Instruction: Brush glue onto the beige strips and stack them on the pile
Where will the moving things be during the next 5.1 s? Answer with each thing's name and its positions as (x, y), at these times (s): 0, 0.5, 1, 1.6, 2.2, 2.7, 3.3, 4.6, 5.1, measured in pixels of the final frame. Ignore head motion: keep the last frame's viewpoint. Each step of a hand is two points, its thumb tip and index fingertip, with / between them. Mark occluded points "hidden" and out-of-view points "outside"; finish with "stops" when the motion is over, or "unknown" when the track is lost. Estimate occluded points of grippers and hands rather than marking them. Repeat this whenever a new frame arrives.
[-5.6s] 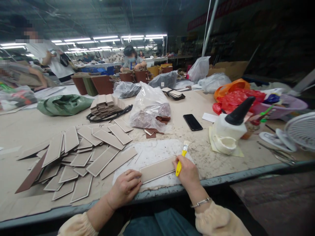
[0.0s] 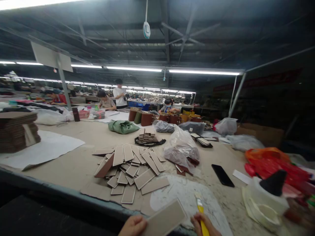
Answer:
yellow-handled glue brush: hidden (221, 187) (221, 181) (232, 182) (221, 183) (198, 193) (188, 194) (192, 199) (203, 199)
beige strip with white-edged backing: (165, 220) (138, 162) (136, 172) stops
white-faced leather strip: hidden hidden hidden hidden (205, 186) (191, 189) (190, 186) stops
left hand: (147, 205)/(147, 210) (145, 167)/(142, 164) (190, 176)/(192, 174) (192, 170)/(192, 172) (176, 186)/(174, 192) (172, 209)/(176, 211) stops

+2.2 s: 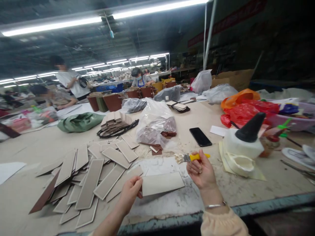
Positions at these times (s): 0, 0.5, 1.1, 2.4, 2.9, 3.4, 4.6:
yellow-handled glue brush: (192, 157) (169, 177) (158, 183) (163, 187) (174, 183) (177, 183) (163, 194)
white-faced leather strip: (163, 183) (158, 192) (162, 190) stops
left hand: (144, 178)/(144, 185) (141, 208)/(146, 208) stops
right hand: (200, 149)/(194, 155) (167, 173)/(165, 177) (152, 180)/(155, 185) (158, 184)/(160, 188) (169, 179)/(172, 185) (173, 179)/(174, 185) (158, 192)/(158, 197)

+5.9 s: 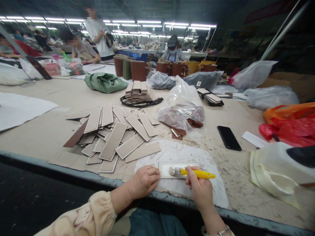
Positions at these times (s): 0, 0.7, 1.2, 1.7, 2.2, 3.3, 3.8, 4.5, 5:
yellow-handled glue brush: (191, 173) (184, 169) (193, 168) (213, 169) (221, 170) (230, 182) (221, 178) (209, 174) (209, 174)
plain beige strip: (143, 151) (143, 151) (143, 151) (143, 151) (151, 148) (189, 173) (188, 172) (182, 172) (181, 171)
left hand: (158, 180)/(162, 181) (158, 179)/(161, 181) (158, 180)/(160, 182) (157, 176)/(159, 175) (146, 155)/(148, 149) (165, 158)/(166, 164) (156, 173)/(162, 174) (158, 175)/(162, 176) (158, 175)/(160, 177)
right hand: (187, 167)/(185, 172) (181, 164)/(180, 172) (186, 163)/(185, 171) (211, 163)/(207, 165) (218, 164)/(212, 163) (218, 174)/(216, 173) (212, 173)/(211, 173) (204, 171)/(201, 171) (203, 172)/(201, 171)

